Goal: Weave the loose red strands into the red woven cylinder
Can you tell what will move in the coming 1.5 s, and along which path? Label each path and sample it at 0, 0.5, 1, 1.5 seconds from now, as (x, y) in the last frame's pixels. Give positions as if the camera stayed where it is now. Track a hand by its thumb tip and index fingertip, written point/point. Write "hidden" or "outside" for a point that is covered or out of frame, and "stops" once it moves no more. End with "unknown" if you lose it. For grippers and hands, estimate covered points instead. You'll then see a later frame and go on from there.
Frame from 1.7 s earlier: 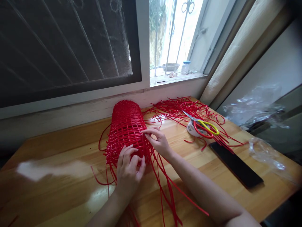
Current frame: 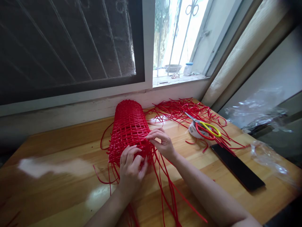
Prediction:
right hand: (149, 139)/(146, 140) (147, 138)/(144, 139) (145, 137)/(145, 136) (145, 132)/(145, 130)

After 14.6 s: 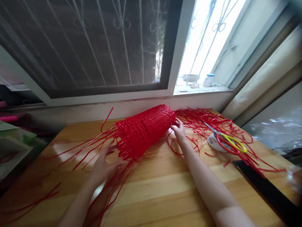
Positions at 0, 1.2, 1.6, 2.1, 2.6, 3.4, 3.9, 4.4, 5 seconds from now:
red woven cylinder: (145, 131) (146, 131) (146, 131) (145, 131) (147, 133) (156, 144) (154, 144) (151, 142) hidden
left hand: (121, 159)/(113, 142) (125, 153)/(122, 157) (125, 154)/(123, 155) (124, 155)/(122, 157) (113, 144)/(114, 141) (147, 175)/(146, 169) (145, 187)/(143, 158) (144, 176)/(139, 156) unknown
right hand: (171, 125)/(174, 118) (173, 125)/(173, 125) (173, 125)/(173, 126) (173, 126)/(173, 126) (181, 123)/(174, 123) (187, 125)/(182, 123) (183, 123)/(178, 125) (173, 122)/(177, 119) unknown

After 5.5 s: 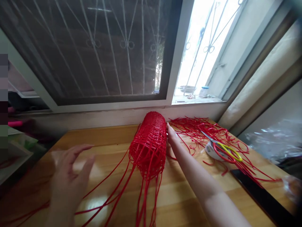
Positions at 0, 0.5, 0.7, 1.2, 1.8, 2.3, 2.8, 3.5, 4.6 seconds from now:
red woven cylinder: hidden (147, 142) (141, 139) (141, 140) (141, 140) (140, 141) (139, 141) (137, 140) (136, 141)

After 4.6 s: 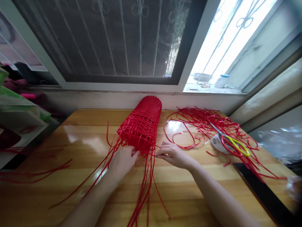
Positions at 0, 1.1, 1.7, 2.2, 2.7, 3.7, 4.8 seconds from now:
red woven cylinder: (143, 124) (142, 125) (140, 125) (157, 124) (154, 124) stops
left hand: (138, 151)/(138, 156) (127, 153)/(126, 156) (106, 144)/(105, 145) (128, 144)/(127, 147) (146, 154)/(145, 156) (157, 160)/(155, 149) (154, 159)/(153, 144)
right hand: (158, 156)/(157, 159) (155, 153)/(155, 150) (148, 120)/(156, 111) (169, 124)/(171, 117) (183, 130)/(181, 128) (161, 154)/(161, 157) (163, 150)/(163, 154)

